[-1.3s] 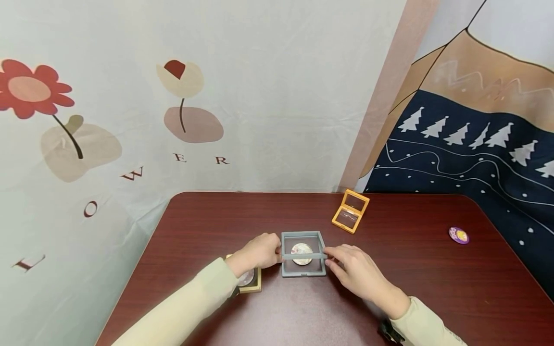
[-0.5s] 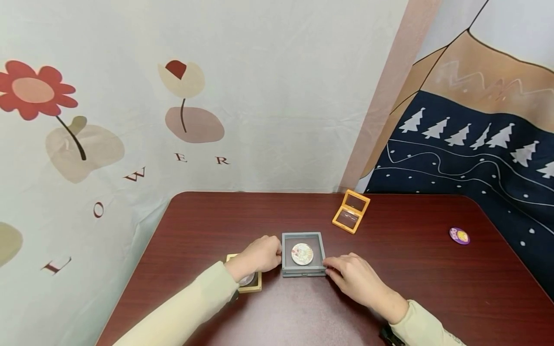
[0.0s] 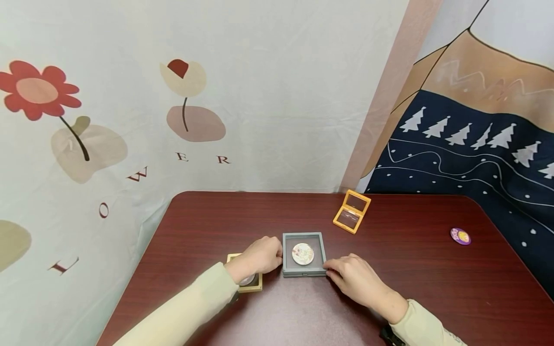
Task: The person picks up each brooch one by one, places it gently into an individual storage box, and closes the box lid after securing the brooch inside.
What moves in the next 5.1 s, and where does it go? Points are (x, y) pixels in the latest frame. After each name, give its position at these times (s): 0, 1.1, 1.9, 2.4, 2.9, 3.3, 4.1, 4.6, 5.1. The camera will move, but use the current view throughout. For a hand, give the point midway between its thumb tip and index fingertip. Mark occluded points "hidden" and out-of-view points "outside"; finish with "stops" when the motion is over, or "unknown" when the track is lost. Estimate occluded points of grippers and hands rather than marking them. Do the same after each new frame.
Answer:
left hand: (268, 262) (274, 272) (274, 272) (275, 274) (275, 274) (275, 273) (274, 268) (287, 246) (309, 228)
right hand: (319, 272) (319, 274) (319, 275) (319, 276) (323, 273) (352, 262) (409, 250) (431, 243) (441, 235)

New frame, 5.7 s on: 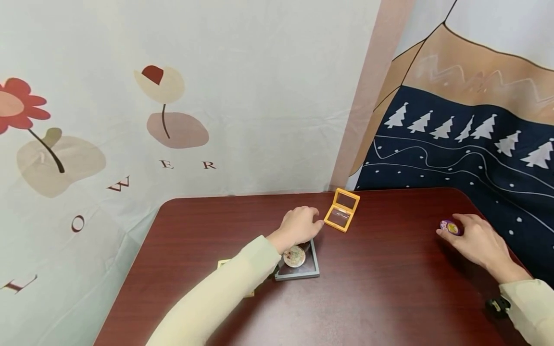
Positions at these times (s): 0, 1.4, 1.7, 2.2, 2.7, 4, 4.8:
small orange display box: (342, 210) (343, 211) (342, 211) (345, 215) (346, 221) (349, 231) (352, 236)
purple and yellow round brooch: (449, 228) (448, 227) (448, 227) (454, 225) (451, 221) (417, 221) (391, 227)
left hand: (314, 218) (321, 218) (320, 218) (322, 223) (325, 231) (329, 244) (333, 253)
right hand: (441, 224) (445, 227) (445, 227) (448, 223) (443, 218) (408, 220) (381, 228)

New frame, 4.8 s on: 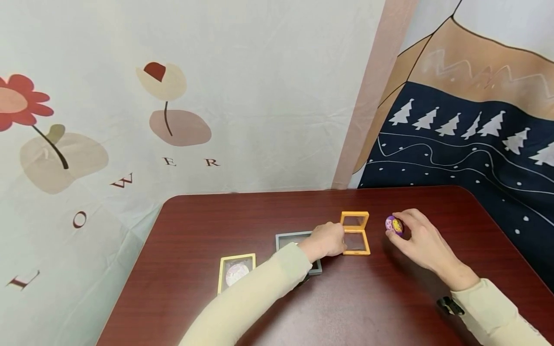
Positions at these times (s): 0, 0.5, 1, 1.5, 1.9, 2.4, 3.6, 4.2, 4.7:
purple and yellow round brooch: (394, 225) (382, 232) (371, 237) (359, 243) stops
right hand: (384, 225) (371, 233) (361, 239) (350, 244) (348, 245) (348, 247) (359, 220) (363, 232) (361, 245)

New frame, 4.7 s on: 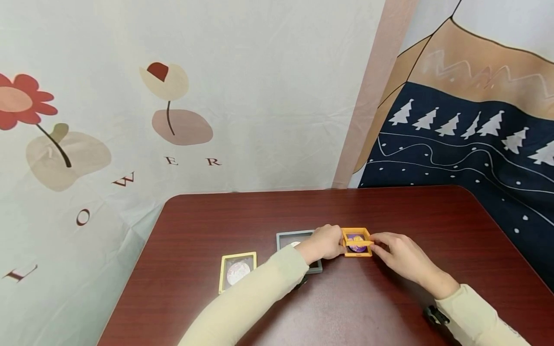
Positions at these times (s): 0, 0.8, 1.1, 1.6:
right hand: (362, 244) (362, 251) (362, 253) (364, 255)

